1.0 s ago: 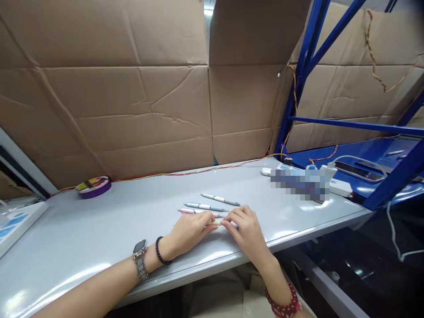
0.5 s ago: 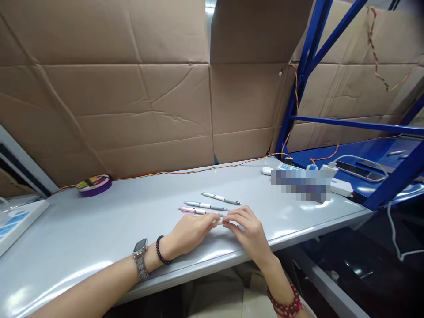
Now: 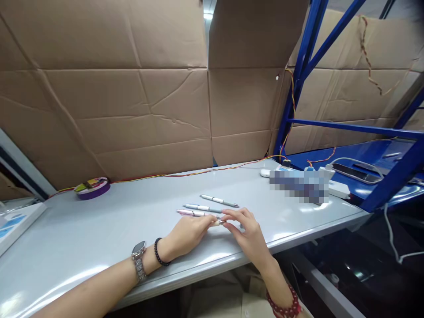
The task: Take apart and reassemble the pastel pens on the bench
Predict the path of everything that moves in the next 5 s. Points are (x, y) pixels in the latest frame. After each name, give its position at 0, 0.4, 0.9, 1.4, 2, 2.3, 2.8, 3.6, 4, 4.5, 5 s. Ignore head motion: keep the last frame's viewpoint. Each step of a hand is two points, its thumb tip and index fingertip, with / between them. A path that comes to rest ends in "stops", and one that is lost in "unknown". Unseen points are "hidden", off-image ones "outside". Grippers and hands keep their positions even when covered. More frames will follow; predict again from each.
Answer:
green and white pen: (219, 201) (219, 201) (219, 201) (219, 201) (219, 201) (219, 201) (219, 201) (220, 212) (208, 223) stops
cream and white pen: (201, 223) (200, 221) (199, 219) (199, 219) (198, 219) (199, 219) (198, 219) (201, 208) stops
grey cone pen tip: (223, 222) (229, 215) (240, 216) (238, 206) (236, 210) (239, 214) (246, 222) stops
silver cone tip of green pen: (237, 206) (237, 206) (237, 206) (237, 206) (237, 206) (237, 206) (237, 206) (242, 215) (226, 224) (227, 227) (225, 221)
left hand: (209, 224)/(217, 224) (207, 223)/(222, 221) (212, 220)/(218, 218) (209, 219)/(218, 215) (208, 222)/(216, 223) (208, 222)/(215, 224) (208, 223)/(215, 224) (210, 221)/(213, 208) (212, 227)/(218, 222) (213, 229)/(216, 227) (211, 224)/(217, 222)
right hand: (227, 222)/(222, 212) (234, 216)/(230, 213) (245, 218)/(238, 216) (239, 206)/(236, 203) (236, 204)/(235, 208) (239, 209)/(237, 213) (246, 211)/(241, 215) (245, 217)/(241, 214) (229, 220)/(233, 238) (229, 226)/(228, 233) (229, 223)/(224, 220)

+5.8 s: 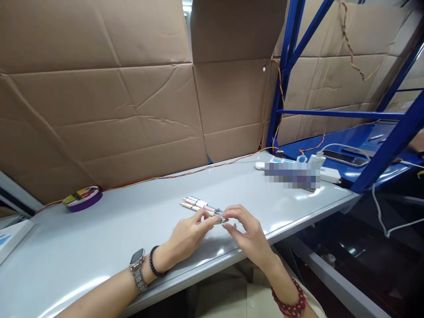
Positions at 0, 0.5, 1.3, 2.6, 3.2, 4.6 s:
silver cone tip of green pen: (224, 220) (227, 214) (225, 215) (246, 209) (231, 218) (225, 222)
left hand: (207, 225)/(220, 219) (205, 221)/(218, 214) (204, 221)/(219, 215) (200, 219)/(218, 218) (200, 221)/(219, 219) (208, 226)/(214, 221)
right hand: (225, 223)/(222, 217) (228, 217)/(224, 213) (229, 218)/(226, 216) (251, 211)/(245, 208) (235, 221)/(230, 218) (227, 226)/(223, 222)

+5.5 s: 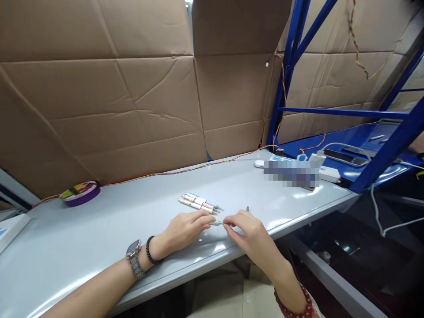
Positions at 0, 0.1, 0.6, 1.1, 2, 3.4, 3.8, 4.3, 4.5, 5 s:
left hand: (208, 225)/(212, 221) (207, 225)/(212, 222) (205, 226)/(213, 226) (203, 228)/(208, 235) (203, 223)/(207, 226) (200, 227)/(216, 229) (200, 227)/(212, 230) (202, 229)/(214, 230) stops
right hand: (227, 226)/(223, 228) (227, 227)/(222, 229) (224, 228)/(222, 231) (224, 230)/(222, 235) (227, 226)/(222, 228) (225, 228)/(222, 232) (223, 231)/(221, 235) (219, 232)/(216, 236) (218, 233)/(214, 235) (221, 230)/(217, 234)

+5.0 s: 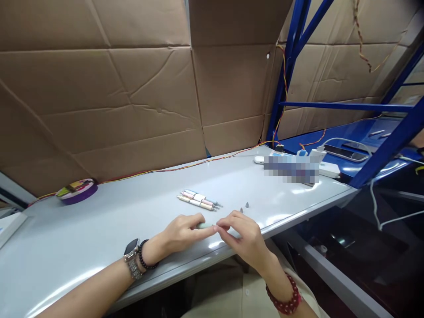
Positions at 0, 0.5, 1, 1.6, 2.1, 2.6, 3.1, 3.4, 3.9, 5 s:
left hand: (202, 227)/(215, 229) (202, 229)/(213, 231) (204, 230)/(212, 232) (203, 228)/(213, 230) (206, 225)/(214, 218) (205, 221)/(213, 212) (206, 218)/(215, 209) stops
right hand: (220, 227)/(217, 231) (222, 225)/(219, 230) (217, 229)/(217, 234) (218, 229)/(217, 232) (227, 247)/(233, 253) (219, 245)/(221, 250) (219, 231)/(220, 235) (218, 231)/(220, 234) (217, 231)/(220, 235) (221, 230)/(221, 236)

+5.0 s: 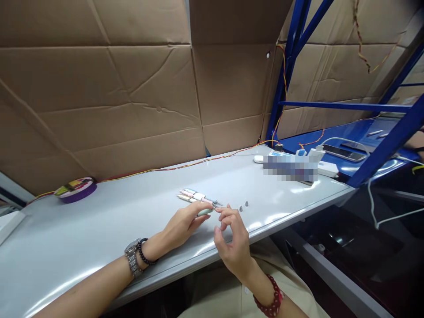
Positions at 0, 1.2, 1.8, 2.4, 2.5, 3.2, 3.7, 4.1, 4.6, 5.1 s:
green and white pen: (195, 216) (195, 219) (185, 209) (185, 227) (188, 227) (195, 231) (194, 232) (197, 232) (199, 232) (201, 233)
silver cone tip of green pen: hidden (221, 214) (229, 213) (229, 216) (229, 213) (226, 220) (224, 224) (225, 224) (226, 225) hidden
left hand: (206, 216)/(213, 208) (207, 220)/(213, 217) (198, 209)/(205, 206) (203, 220)/(206, 218) (204, 220)/(208, 218) (210, 227)/(215, 225) (213, 230)/(219, 228) (215, 229)/(222, 228) stops
right hand: (220, 229)/(221, 234) (226, 216)/(222, 216) (231, 215)/(230, 215) (231, 215)/(230, 215) (231, 214)/(230, 214) (229, 220)/(224, 221) (226, 227)/(222, 225) (226, 223)/(224, 228) (227, 223)/(227, 233) (226, 223)/(228, 234)

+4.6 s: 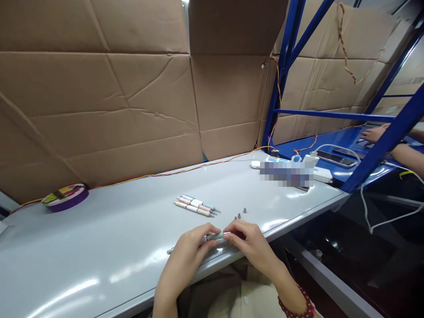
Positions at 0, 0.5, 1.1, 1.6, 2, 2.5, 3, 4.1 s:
green and white pen: (197, 242) (199, 243) (198, 242) (197, 234) (193, 241) (196, 243) (209, 227) (241, 194)
silver cone tip of green pen: (225, 234) hidden hidden (232, 234) (225, 239) (225, 243) (180, 230) (257, 204)
left hand: (216, 240)/(224, 240) (216, 240)/(223, 238) (217, 240)/(221, 237) (182, 216)/(176, 207) (154, 238)/(168, 241) (167, 243)/(167, 240) (169, 225)/(178, 219) (244, 234)/(269, 270)
right hand: (225, 232)/(226, 242) (225, 231)/(227, 243) (226, 231)/(240, 245) (232, 231)/(235, 248) (222, 240)/(225, 246) (220, 249)/(225, 249) (240, 224)/(234, 222) (241, 280)/(235, 288)

